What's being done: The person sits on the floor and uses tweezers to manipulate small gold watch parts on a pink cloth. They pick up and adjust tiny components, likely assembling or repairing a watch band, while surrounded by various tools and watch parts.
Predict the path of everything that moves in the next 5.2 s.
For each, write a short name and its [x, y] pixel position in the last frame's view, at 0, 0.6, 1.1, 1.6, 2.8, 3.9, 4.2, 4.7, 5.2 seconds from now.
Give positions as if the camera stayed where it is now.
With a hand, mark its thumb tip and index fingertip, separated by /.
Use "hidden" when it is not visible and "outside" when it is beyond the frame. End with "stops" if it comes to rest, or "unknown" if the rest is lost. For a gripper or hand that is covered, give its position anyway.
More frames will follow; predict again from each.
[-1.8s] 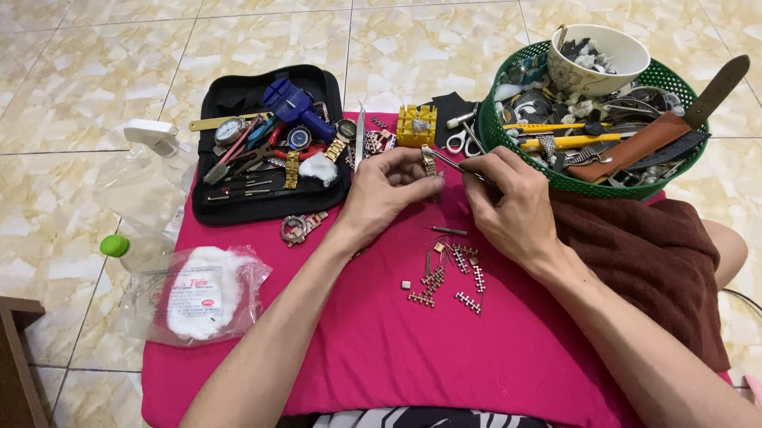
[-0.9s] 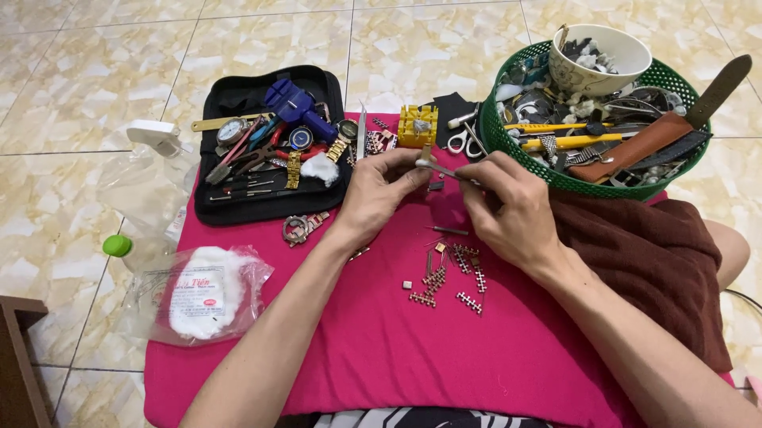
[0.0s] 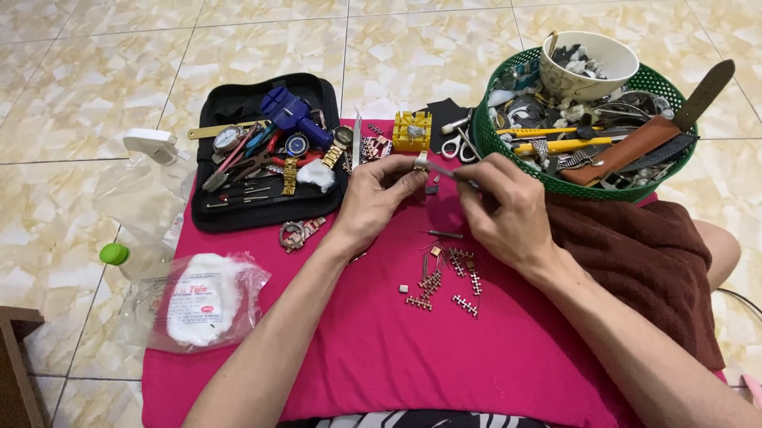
gold metal-link wristwatch: [420, 164] [423, 169] [421, 164] [423, 164] [417, 184] stops
left hand: [431, 177]/[435, 171] [433, 181]/[434, 173] [431, 172]/[434, 170] [432, 177]/[432, 171] [423, 164]/[429, 169] [422, 167]/[419, 170] [423, 167]/[420, 172] [422, 170]/[419, 173] [424, 173]/[421, 175]
right hand: [464, 184]/[455, 177] [468, 178]/[460, 171] [474, 173]/[466, 167] [468, 183]/[456, 178] [466, 181]/[454, 178] [466, 176]/[456, 169] stops

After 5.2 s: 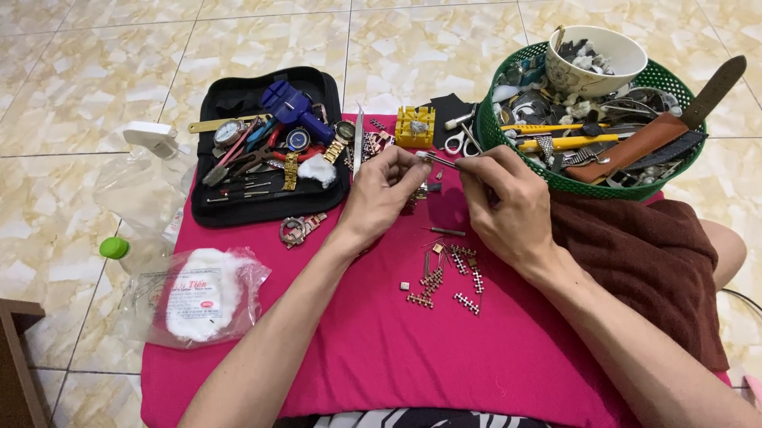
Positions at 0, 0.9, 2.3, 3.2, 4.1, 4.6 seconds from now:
left hand: [427, 169]/[424, 171] [415, 150]/[412, 149] [420, 159]/[417, 151] [420, 159]/[418, 165] [429, 168]/[431, 169] [417, 154]/[421, 162]

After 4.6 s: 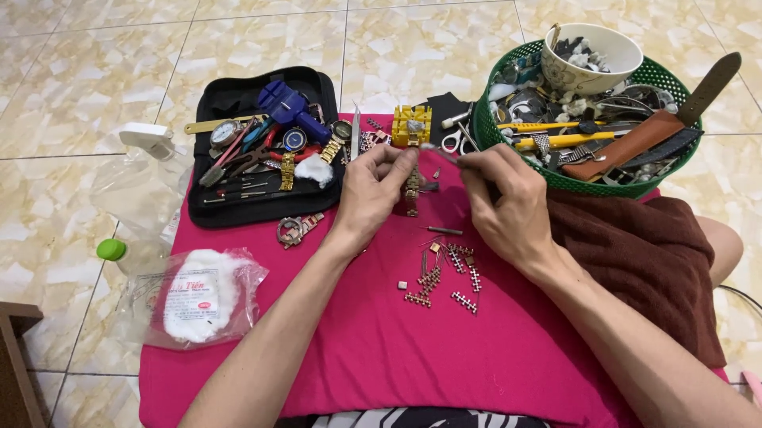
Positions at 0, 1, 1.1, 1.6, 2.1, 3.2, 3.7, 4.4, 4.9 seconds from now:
gold metal-link wristwatch: [413, 182] [413, 174] [413, 173] [420, 169] [411, 167] [415, 173] [416, 175] [417, 174] [417, 166]
left hand: [414, 155]/[418, 163] [411, 156]/[414, 142] [412, 155]/[415, 144] [430, 177]/[425, 146] [419, 167]/[416, 145] [420, 163]/[420, 148] [419, 165]/[417, 149] [421, 165]/[423, 141] [426, 174]/[419, 146]

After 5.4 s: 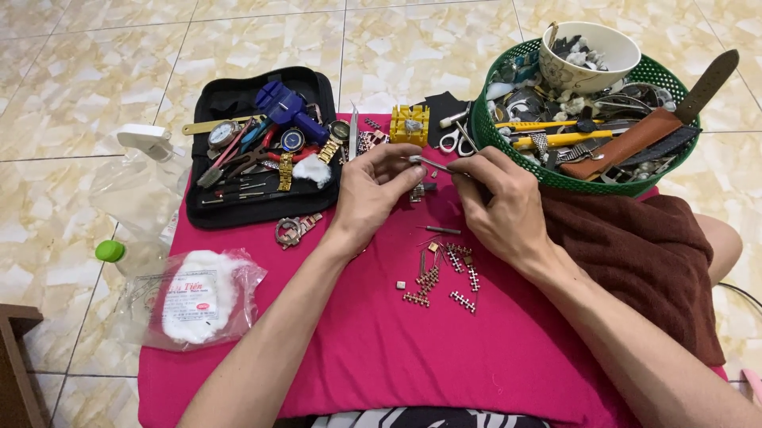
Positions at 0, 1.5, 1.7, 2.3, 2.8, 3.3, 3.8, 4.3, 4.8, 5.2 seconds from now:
gold metal-link wristwatch: [418, 182] [416, 166] [417, 182] [414, 167] [416, 180] [415, 181] stops

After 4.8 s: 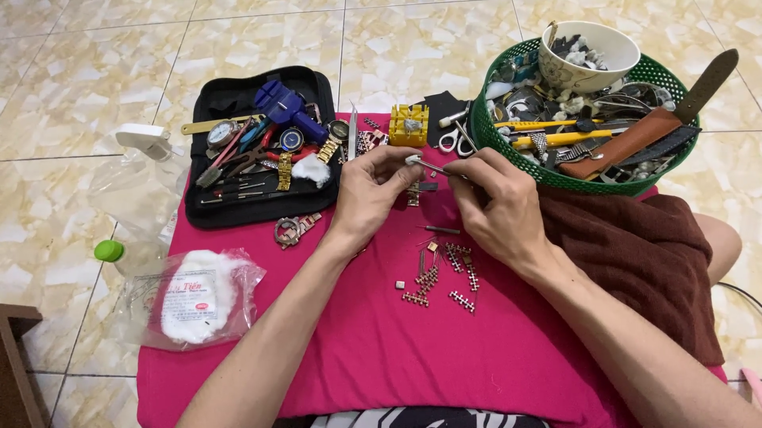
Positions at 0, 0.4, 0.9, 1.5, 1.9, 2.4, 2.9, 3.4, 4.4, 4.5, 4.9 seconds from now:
metal tweezers with cotton tip: [439, 170] [445, 167] [445, 168] [444, 167] [444, 170] [444, 168] [452, 161] [447, 167] stops
right hand: [456, 176]/[444, 170] [460, 171]/[449, 167] [460, 174]/[449, 171] [459, 174]/[448, 171] [458, 175]/[448, 169] [460, 174]/[450, 167] [467, 168]/[458, 160] [460, 171]/[449, 166] stops

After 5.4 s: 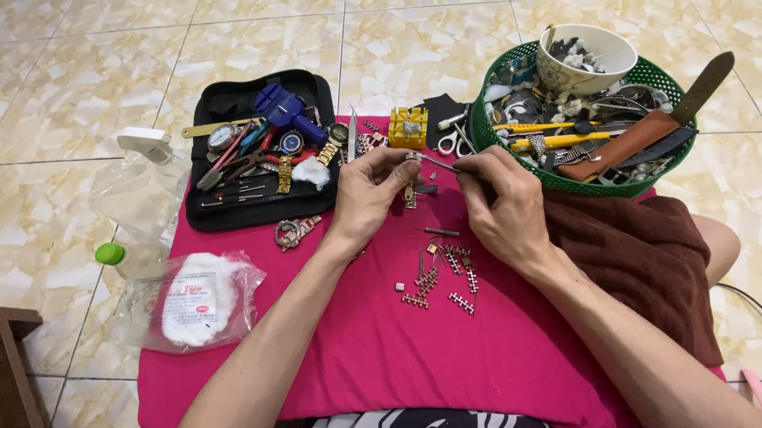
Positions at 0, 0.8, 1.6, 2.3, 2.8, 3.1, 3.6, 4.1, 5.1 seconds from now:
gold metal-link wristwatch: [410, 188] [410, 195] [419, 169] [412, 189] [415, 190] [411, 187] [410, 194] stops
left hand: [422, 165]/[419, 155] [425, 173]/[422, 160] [428, 186]/[418, 160] [421, 176]/[419, 155] [423, 171]/[423, 158] [416, 161]/[422, 162] [422, 170]/[426, 167] [419, 169]/[420, 170] [416, 167]/[421, 172]

